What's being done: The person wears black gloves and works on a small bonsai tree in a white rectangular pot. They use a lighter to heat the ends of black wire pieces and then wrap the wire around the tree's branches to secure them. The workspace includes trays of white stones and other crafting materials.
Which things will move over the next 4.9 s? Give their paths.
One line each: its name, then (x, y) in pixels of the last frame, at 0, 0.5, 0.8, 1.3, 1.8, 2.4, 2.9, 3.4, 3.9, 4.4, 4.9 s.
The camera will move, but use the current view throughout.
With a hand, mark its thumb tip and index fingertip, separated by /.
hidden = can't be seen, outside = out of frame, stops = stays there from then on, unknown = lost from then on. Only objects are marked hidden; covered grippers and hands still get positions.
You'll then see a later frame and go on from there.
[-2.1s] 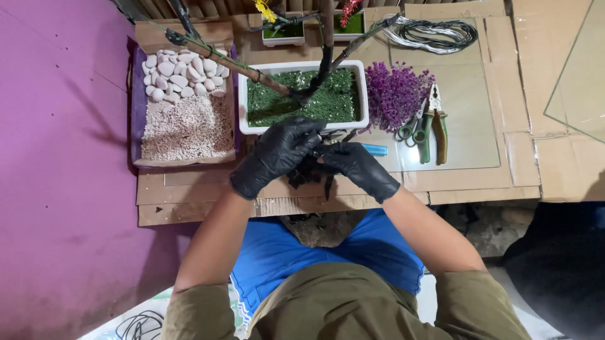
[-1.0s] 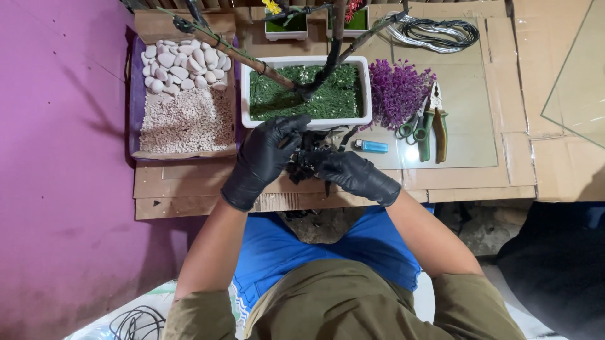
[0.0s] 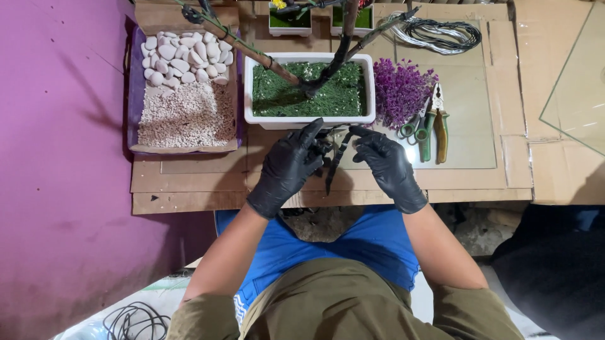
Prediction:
short black wrapping strip: hidden hidden hidden (345, 136) (338, 134) (348, 147) (343, 132) (346, 95) (339, 87) (343, 81) (351, 32)
left hand: (319, 159)/(321, 119) (295, 154)/(299, 129) (309, 155)/(312, 136) (347, 149)/(353, 134) (337, 152)/(341, 133) (352, 148)/(355, 134) (345, 121)/(346, 116) (355, 104)/(352, 93) (334, 80)/(334, 72) (330, 64)/(330, 58) (332, 14)/(328, 7)
right hand: (356, 146)/(354, 145) (330, 145)/(331, 144) (345, 144)/(342, 141) (364, 135)/(363, 138) (396, 135)/(394, 133) (346, 154)/(354, 126) (344, 148)/(349, 112) (349, 111)/(344, 69) (340, 93)/(340, 64) (351, 98)/(355, 80) (351, 52)/(369, 41)

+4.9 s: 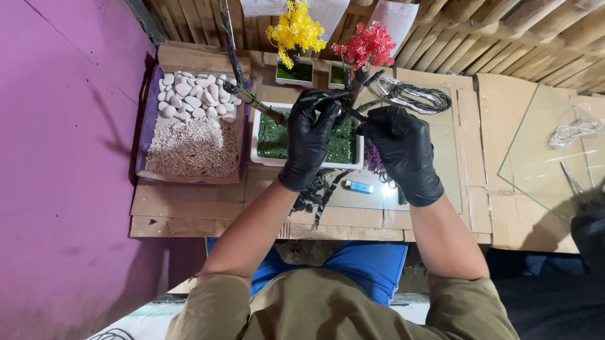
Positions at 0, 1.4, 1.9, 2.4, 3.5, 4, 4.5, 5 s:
short black wrapping strip: (352, 111) (354, 119) (361, 111) (358, 104) (353, 95) (350, 95) (348, 89) (347, 86)
left hand: (338, 97)/(336, 92) (347, 104)/(341, 95) (349, 101)/(340, 93) (341, 104)/(337, 91) (339, 110)/(346, 109) (341, 100)/(334, 90) (351, 101)/(347, 97) (349, 98)/(342, 91)
right hand: (350, 125)/(364, 118) (360, 128)/(367, 128) (377, 114)/(381, 110) (373, 91)/(377, 85) (362, 86)/(370, 79) (346, 86)/(352, 68) (339, 93)/(334, 67) (334, 119)/(316, 76)

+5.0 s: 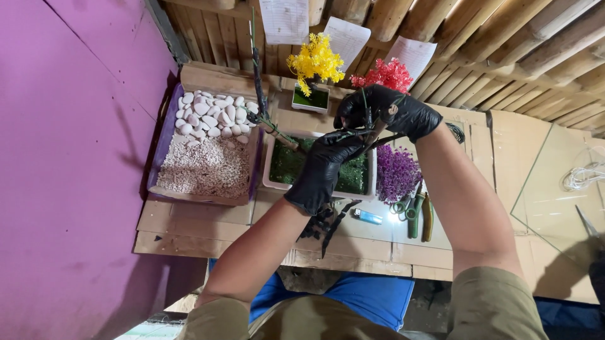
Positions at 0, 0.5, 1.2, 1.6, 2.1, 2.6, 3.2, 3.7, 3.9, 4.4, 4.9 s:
short black wrapping strip: (368, 123) (368, 121) hidden hidden hidden (372, 148) (376, 149) (389, 143) (388, 131) (384, 139) (388, 136)
left hand: (369, 135)/(362, 127) (361, 139)/(363, 130) (358, 141)/(354, 135) (355, 142)/(354, 135) (350, 135)/(352, 129) (358, 142)/(354, 132) (373, 150)/(368, 133) (373, 143)/(363, 133) (373, 143)/(365, 136) (374, 143)/(366, 137) (362, 144)/(363, 134)
right hand: (353, 155)/(337, 111) (442, 76)/(448, 71) (355, 148)/(356, 145) (346, 146)/(352, 151) (365, 157)/(359, 140) (384, 161)/(380, 157) (389, 152)/(389, 151) (429, 136)/(415, 136) (447, 147)/(438, 103) (394, 133)/(394, 130) (402, 128)/(401, 123)

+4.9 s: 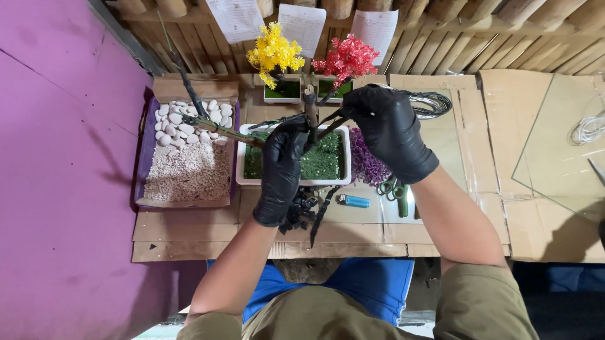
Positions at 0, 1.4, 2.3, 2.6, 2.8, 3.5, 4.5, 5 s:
short black wrapping strip: (330, 118) (311, 110) hidden hidden hidden (307, 115) (301, 142) (298, 142)
left hand: (308, 130)/(307, 120) (304, 126)/(305, 113) (315, 114)/(309, 108) (313, 115)/(307, 108) (309, 118)/(304, 111) (269, 126)/(284, 121) (292, 140)/(294, 142) (294, 143)/(293, 142)
right hand: (339, 108)/(335, 103) (310, 91)/(302, 77) (278, 115)/(266, 93) (280, 110)/(270, 93) (275, 114)/(263, 92) (334, 134)/(337, 122) (302, 143)/(309, 133) (297, 134)/(300, 130)

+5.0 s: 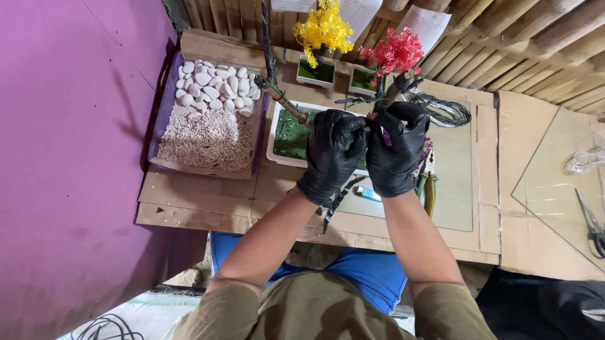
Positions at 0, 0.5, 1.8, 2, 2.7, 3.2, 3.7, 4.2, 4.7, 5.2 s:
blue lighter: (369, 194) (369, 194) (369, 194) (369, 194) (369, 194) (374, 193) (402, 182) (396, 127) (391, 123) (392, 124)
short black wrapping strip: (368, 124) (371, 122) (368, 123) (371, 122) (372, 113) (370, 110) stops
left hand: (366, 124)/(365, 122) (374, 114)/(373, 113) (371, 106)/(370, 94) (369, 103)/(365, 90) (385, 106)/(381, 101) stops
right hand: (366, 115)/(373, 111) (371, 121)/(375, 121) (383, 123)/(388, 125) (391, 118)/(396, 120) (392, 107)/(399, 108) (376, 199)/(382, 185) (402, 177)/(415, 167) (391, 119)/(393, 120) stops

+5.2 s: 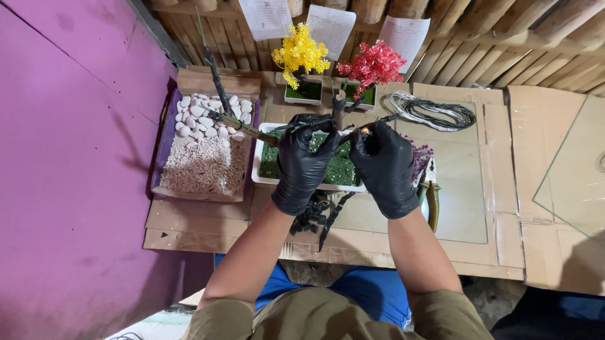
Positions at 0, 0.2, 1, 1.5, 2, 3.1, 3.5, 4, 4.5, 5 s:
blue lighter: (366, 138) (362, 138) (371, 142) (364, 148) (373, 163) (395, 194) (396, 192) (391, 209) (375, 215) (369, 207)
left hand: (339, 127)/(332, 124) (338, 128)/(331, 125) (336, 127)/(332, 127) (339, 128)/(331, 126) (342, 128)/(334, 126) (291, 201)/(297, 195) (295, 200)/(297, 198) (295, 199)/(298, 194) (296, 196)/(299, 190) (295, 198)/(296, 190)
right hand: (358, 134)/(361, 135) (354, 137)/(358, 134) (356, 145)/(367, 119) (353, 150)/(383, 115) (362, 166)/(393, 139) (379, 197)/(373, 180) (376, 202)/(364, 176) (374, 206)/(374, 201) (365, 211)/(366, 207) (370, 208)/(375, 194)

